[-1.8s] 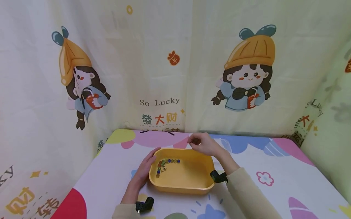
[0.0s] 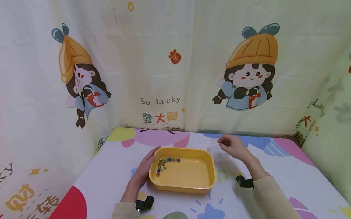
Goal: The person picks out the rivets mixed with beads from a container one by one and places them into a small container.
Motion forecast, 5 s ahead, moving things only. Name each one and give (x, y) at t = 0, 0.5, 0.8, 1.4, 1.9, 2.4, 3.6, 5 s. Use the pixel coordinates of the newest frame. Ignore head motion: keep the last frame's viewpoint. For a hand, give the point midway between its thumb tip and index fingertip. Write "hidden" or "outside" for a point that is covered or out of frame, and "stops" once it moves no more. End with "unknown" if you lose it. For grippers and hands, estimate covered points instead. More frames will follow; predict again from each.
right hand: (220, 146) (220, 146) (220, 146) (214, 143) (205, 140) (196, 139) (174, 148) (168, 163)

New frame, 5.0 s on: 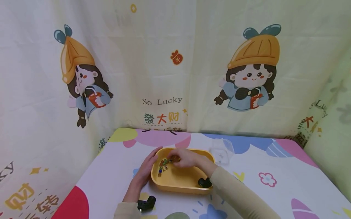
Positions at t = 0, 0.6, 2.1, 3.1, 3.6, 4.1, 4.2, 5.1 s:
small metal rivet: hidden hidden hidden hidden hidden (170, 165) (170, 164) (172, 157)
right hand: (170, 163) (170, 166) (169, 172) (171, 175) (172, 172) (171, 169) (171, 168) (172, 159)

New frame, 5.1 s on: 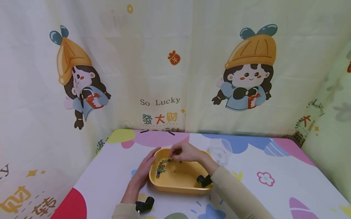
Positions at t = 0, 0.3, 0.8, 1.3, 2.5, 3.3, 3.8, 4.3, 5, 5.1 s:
small metal rivet: (170, 158) (173, 153) (182, 150) (194, 146) (212, 144) hidden hidden hidden hidden hidden
right hand: (170, 159) (174, 156) (183, 152) (194, 148) (214, 147) (215, 147) (213, 144) (206, 142) (194, 141) (192, 141)

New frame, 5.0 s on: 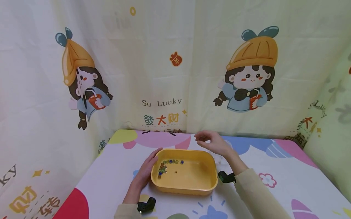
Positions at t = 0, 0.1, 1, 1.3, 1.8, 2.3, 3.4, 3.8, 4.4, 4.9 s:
right hand: (196, 142) (194, 142) (181, 147) (178, 150) (175, 154) (173, 160) (173, 172) (173, 174) (174, 174) (173, 169)

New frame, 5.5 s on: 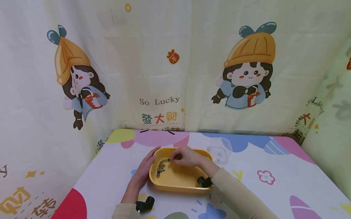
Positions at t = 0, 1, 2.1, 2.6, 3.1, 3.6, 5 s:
small metal rivet: (171, 161) (174, 151) (192, 138) (206, 137) (214, 136) (217, 139) hidden
right hand: (172, 164) (173, 153) (193, 141) (206, 140) (215, 138) (219, 142) (216, 145)

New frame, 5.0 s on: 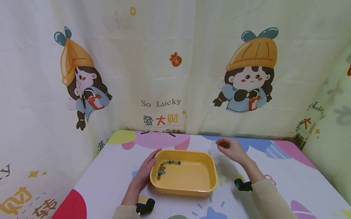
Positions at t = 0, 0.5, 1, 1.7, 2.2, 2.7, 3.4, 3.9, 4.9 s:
right hand: (217, 147) (214, 145) (205, 141) (192, 141) (184, 143) (178, 146) (174, 151) (171, 158) (166, 170)

